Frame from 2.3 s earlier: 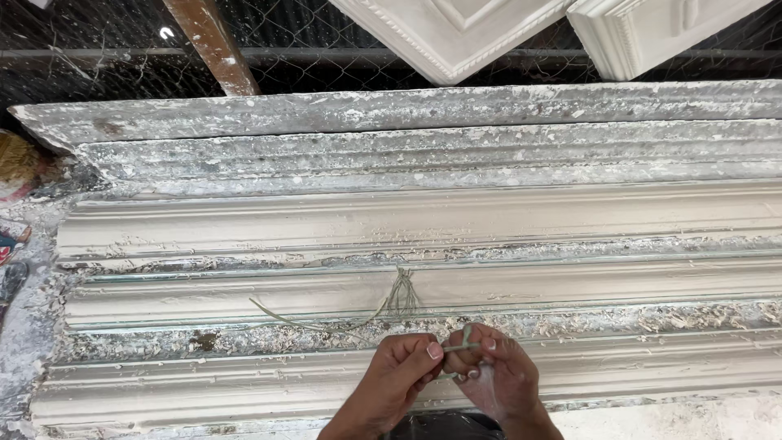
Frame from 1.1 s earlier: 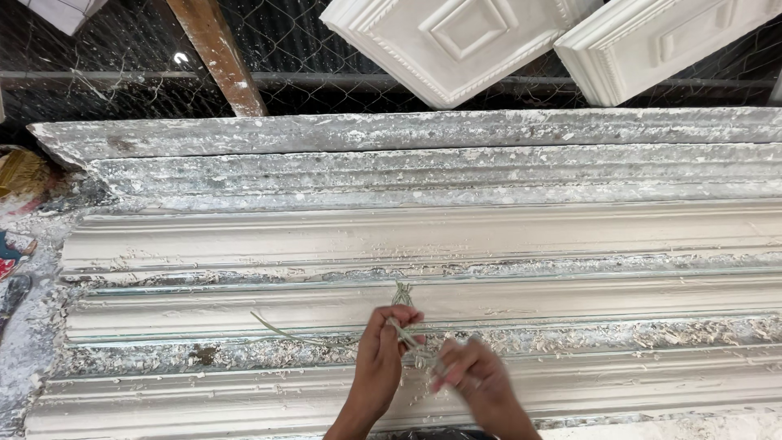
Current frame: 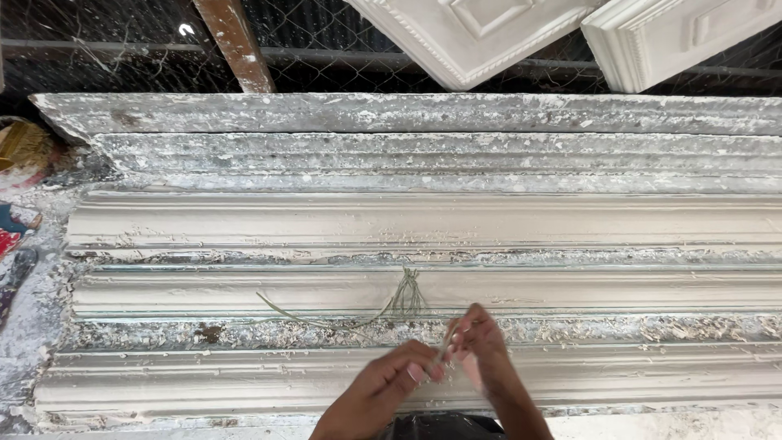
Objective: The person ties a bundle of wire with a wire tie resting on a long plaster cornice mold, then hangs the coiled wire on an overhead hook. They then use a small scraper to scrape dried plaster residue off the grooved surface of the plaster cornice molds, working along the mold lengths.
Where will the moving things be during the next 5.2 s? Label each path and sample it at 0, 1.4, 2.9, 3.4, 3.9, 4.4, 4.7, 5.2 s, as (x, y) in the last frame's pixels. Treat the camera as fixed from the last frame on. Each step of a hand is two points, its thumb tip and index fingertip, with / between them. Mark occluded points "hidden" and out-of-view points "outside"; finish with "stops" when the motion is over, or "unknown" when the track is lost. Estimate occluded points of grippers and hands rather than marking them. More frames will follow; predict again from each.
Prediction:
pale green tie string: (445, 346) (408, 346) hidden hidden hidden hidden hidden hidden
pale green tie string: (323, 325) (323, 325) (299, 322) (424, 346) (430, 318) (419, 315) (424, 345) (438, 352)
left hand: (421, 368)/(437, 376) (393, 325)/(389, 328) (349, 326)/(353, 316) (425, 364)/(428, 365) (412, 337)/(414, 338) (416, 335)/(416, 343) (412, 330)/(404, 315) (392, 335)/(397, 326)
right hand: (453, 326)/(460, 333) (423, 341)/(432, 333) (459, 326)/(451, 322) (418, 322)/(399, 328) (449, 301)/(438, 312) (437, 309)/(416, 308) (429, 314)/(415, 319) (445, 335)/(431, 330)

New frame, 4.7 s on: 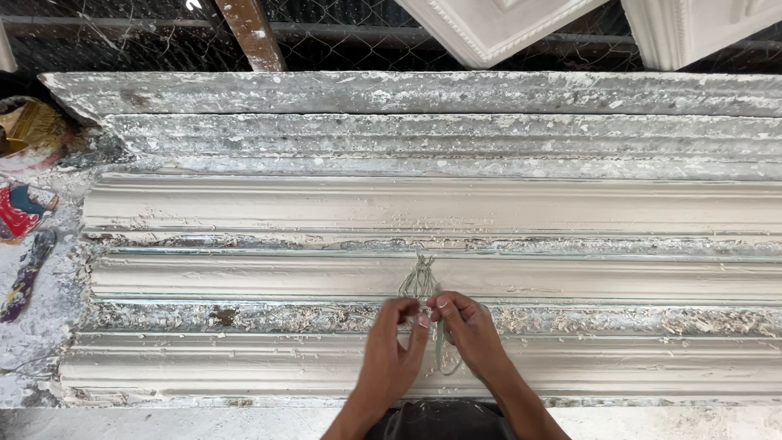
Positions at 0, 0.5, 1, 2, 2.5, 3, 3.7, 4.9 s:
pale green tie string: (440, 337) (452, 343) (455, 308) (458, 348) (439, 353) (451, 347) (404, 330) (393, 344)
left hand: (425, 318)/(417, 303) (405, 322)/(410, 314) (436, 318)/(432, 318) (452, 378)/(458, 387) (434, 330)/(437, 335) (449, 341)/(443, 343) (397, 335)/(403, 328) (400, 345)/(396, 337)
right hand: (442, 301)/(428, 306) (458, 322)/(443, 317) (441, 312)/(425, 305) (455, 378)/(445, 380) (444, 333)/(447, 330) (452, 348)/(469, 349) (417, 328)/(413, 323) (410, 336)/(409, 330)

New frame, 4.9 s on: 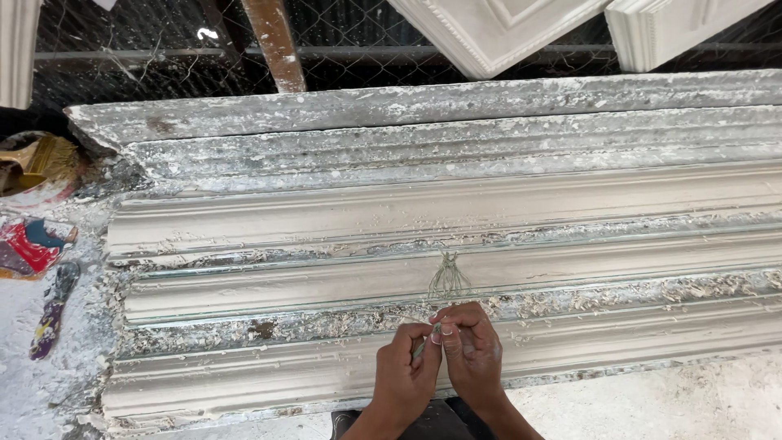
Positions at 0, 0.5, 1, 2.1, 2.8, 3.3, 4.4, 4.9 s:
pale green tie string: (437, 332) (434, 311) (431, 315) (429, 309) (429, 308) (425, 316) (439, 321) (419, 324)
left hand: (438, 336)/(432, 330) (427, 319)/(424, 314) (413, 317)/(413, 331) (413, 333)/(423, 336) (394, 314)/(406, 321) (412, 317)/(412, 312) (397, 316)/(416, 326) (406, 321)/(407, 314)
right hand: (445, 327)/(444, 322) (459, 293)/(457, 291) (441, 315)/(434, 327) (462, 291)/(458, 291) (474, 292)/(476, 298) (451, 314)/(454, 314) (461, 301)/(465, 304) (441, 322)/(444, 321)

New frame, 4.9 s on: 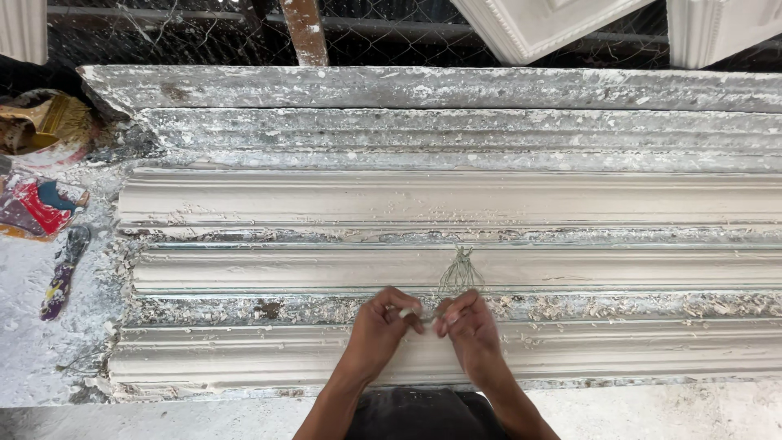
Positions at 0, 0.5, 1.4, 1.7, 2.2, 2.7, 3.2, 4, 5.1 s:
pale green tie string: (428, 318) (443, 327) (443, 326) (412, 313) (439, 312) (399, 309) (428, 268) (413, 260) (413, 260)
left hand: (415, 313)/(416, 306) (426, 344)/(434, 360) (438, 345)/(435, 349) (390, 279)/(383, 276) (426, 331)/(435, 335) (382, 280)/(377, 276) (421, 279)/(423, 281) (402, 302)/(403, 296) (396, 298)/(401, 303)
right hand: (450, 318)/(453, 316) (464, 307)/(459, 310) (467, 304)/(466, 305) (426, 336)/(429, 334) (458, 297)/(456, 293) (419, 338)/(422, 327) (477, 266)/(486, 254) (441, 321)/(430, 331) (419, 273)/(402, 274)

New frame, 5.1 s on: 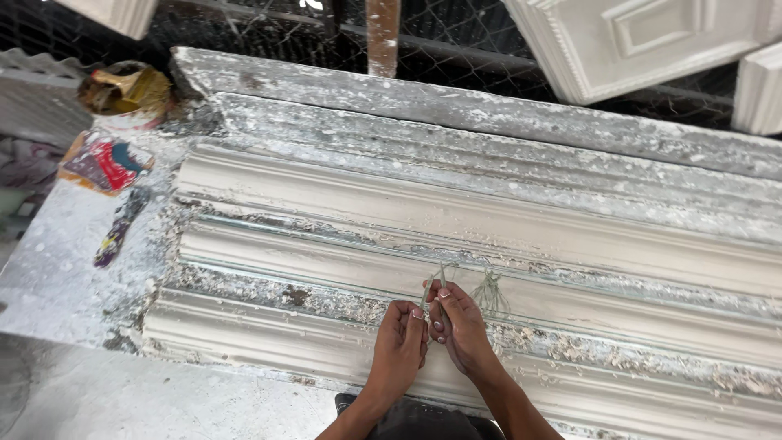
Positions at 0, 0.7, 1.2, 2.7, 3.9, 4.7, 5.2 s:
pale green tie string: (425, 303) (422, 298) (434, 330) (453, 325) (486, 348) (502, 346) (504, 349)
left hand: (417, 310)/(421, 316) (418, 310)/(424, 318) (425, 331)/(406, 313) (457, 349)/(452, 340) (478, 332)/(481, 338) (499, 352)/(502, 337) (496, 354)/(502, 347)
right hand: (444, 290)/(426, 287) (428, 287)/(408, 294) (427, 310)/(420, 314) (450, 316)/(436, 314) (486, 344)/(484, 337) (503, 341)/(503, 333) (499, 344)/(505, 333)

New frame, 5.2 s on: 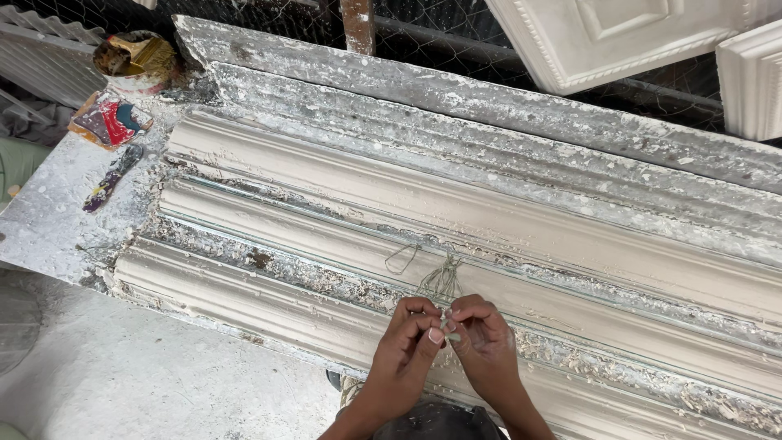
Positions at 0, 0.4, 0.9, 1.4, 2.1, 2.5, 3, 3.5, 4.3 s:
pale green tie string: (450, 332) (436, 319) (434, 330) (449, 322) (458, 351) (429, 318) (409, 326) (446, 342) (459, 365)
left hand: (437, 335)/(446, 330) (431, 327)/(435, 324) (438, 329)/(440, 323) (434, 324)/(440, 325) (420, 332)/(417, 368) (404, 314)/(412, 313) (402, 299)/(412, 293) (435, 372)/(443, 381) (448, 400)/(456, 412)
right hand: (448, 329)/(455, 318) (440, 326)/(440, 316) (448, 324)/(445, 319) (465, 315)/(466, 289) (490, 346)/(493, 358) (482, 314)/(473, 312) (431, 376)/(440, 372) (468, 326)/(470, 330) (468, 323)/(465, 327)

